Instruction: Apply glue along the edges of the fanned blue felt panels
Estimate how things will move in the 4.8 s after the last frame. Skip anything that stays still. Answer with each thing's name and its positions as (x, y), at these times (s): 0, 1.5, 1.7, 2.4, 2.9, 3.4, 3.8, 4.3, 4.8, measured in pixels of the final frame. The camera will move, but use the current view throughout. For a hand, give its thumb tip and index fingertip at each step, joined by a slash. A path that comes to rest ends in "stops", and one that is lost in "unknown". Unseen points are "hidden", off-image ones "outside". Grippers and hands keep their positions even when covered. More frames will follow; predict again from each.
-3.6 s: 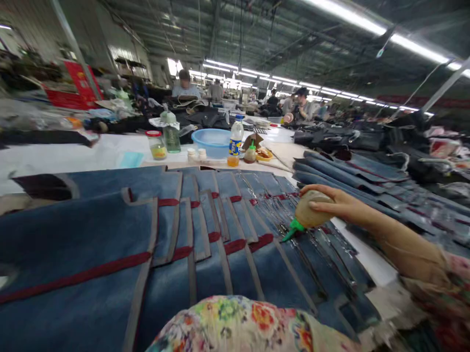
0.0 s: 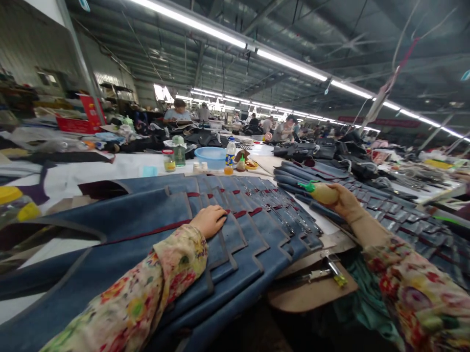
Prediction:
glue squeeze bottle with green nozzle: hidden (286, 197) (290, 190) (318, 223) (313, 221) (310, 217) (294, 206) (296, 205) (289, 201)

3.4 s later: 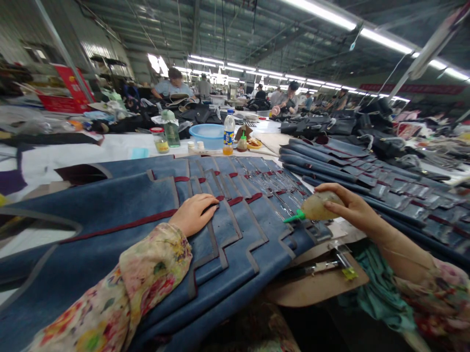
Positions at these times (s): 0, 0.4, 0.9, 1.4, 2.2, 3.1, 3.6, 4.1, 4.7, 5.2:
glue squeeze bottle with green nozzle: (320, 206) (301, 193) (303, 192) (295, 186) (276, 174) (263, 165) (259, 164) (270, 169) (277, 172) (280, 174)
right hand: (322, 202)/(316, 190) (305, 191)/(302, 180) (306, 191)/(301, 179) (297, 183)/(294, 173) (276, 171)/(275, 163) (259, 159)/(260, 155) (254, 156)/(255, 154) (262, 160)/(263, 162) (268, 161)/(269, 164) (271, 163)/(271, 166)

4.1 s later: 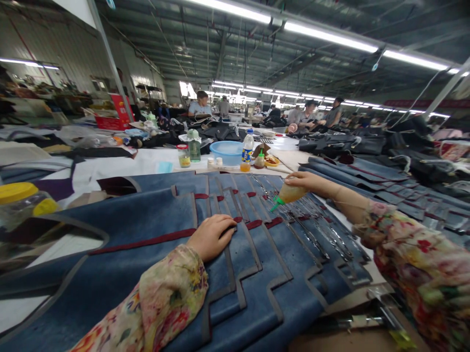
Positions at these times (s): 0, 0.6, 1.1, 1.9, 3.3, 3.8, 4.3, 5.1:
glue squeeze bottle with green nozzle: (292, 192) (301, 195) (304, 198) (319, 212) (323, 206) (299, 204) (285, 192) (283, 189)
right hand: (283, 182)/(284, 183) (291, 183)/(291, 185) (295, 186)/(293, 188) (308, 198)/(304, 198) (325, 197)/(316, 189) (298, 203)/(295, 190) (284, 192)/(282, 182) (281, 188)/(280, 179)

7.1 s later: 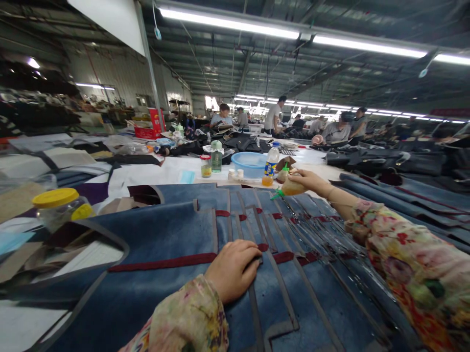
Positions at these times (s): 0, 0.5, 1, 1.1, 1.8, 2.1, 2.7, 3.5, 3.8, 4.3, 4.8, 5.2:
glue squeeze bottle with green nozzle: (292, 186) (291, 184) (301, 195) (302, 197) (313, 211) (316, 215) (333, 229) (364, 249) (422, 327) (391, 308) (400, 314) (357, 267)
right hand: (288, 177)/(290, 177) (286, 176)/(289, 176) (297, 185)/(298, 187) (298, 187)/(299, 188) (305, 200)/(304, 200) (309, 206)/(307, 205) (327, 218)/(320, 217) (362, 237)/(346, 228) (425, 321)/(393, 282) (398, 311)/(380, 277) (404, 314)/(381, 278) (364, 271)/(354, 246)

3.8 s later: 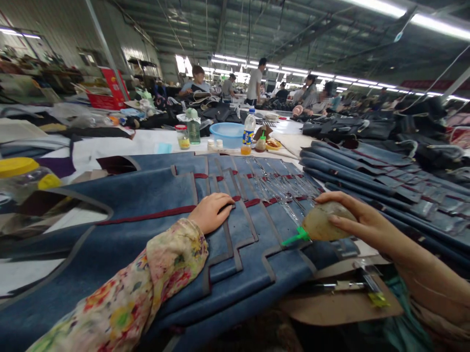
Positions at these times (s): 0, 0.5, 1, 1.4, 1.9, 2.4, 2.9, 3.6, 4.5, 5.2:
glue squeeze bottle with green nozzle: (326, 222) (313, 217) (316, 219) (298, 198) (292, 191) (288, 190) (276, 176) (264, 164) (261, 163) (270, 174)
right hand: (327, 217)/(317, 202) (315, 217)/(310, 201) (319, 218)/(311, 201) (301, 199)/(297, 184) (294, 193)/(290, 179) (291, 189)/(287, 175) (275, 176)/(273, 166) (262, 161)/(262, 154) (258, 157)/(260, 153) (263, 165)/(265, 165)

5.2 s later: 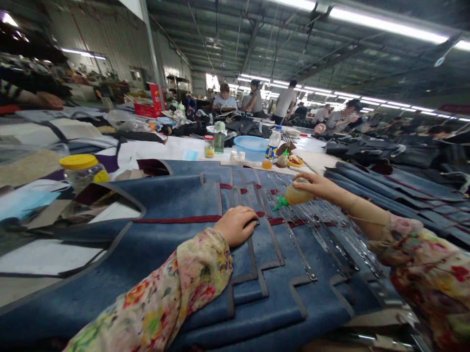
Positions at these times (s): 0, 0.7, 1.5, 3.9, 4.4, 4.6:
glue squeeze bottle with green nozzle: (297, 193) (312, 200) (342, 242) (410, 232) (320, 192) (311, 192)
left hand: (256, 223)/(260, 221) (257, 223)/(260, 221) (256, 223)/(260, 221) (252, 219)/(251, 219) (245, 199)/(246, 198) (241, 197)/(244, 197)
right hand: (292, 183)/(292, 182) (305, 190)/(302, 190) (333, 231)/(321, 221) (427, 213)/(383, 199) (320, 189)/(316, 177) (310, 191)/(308, 179)

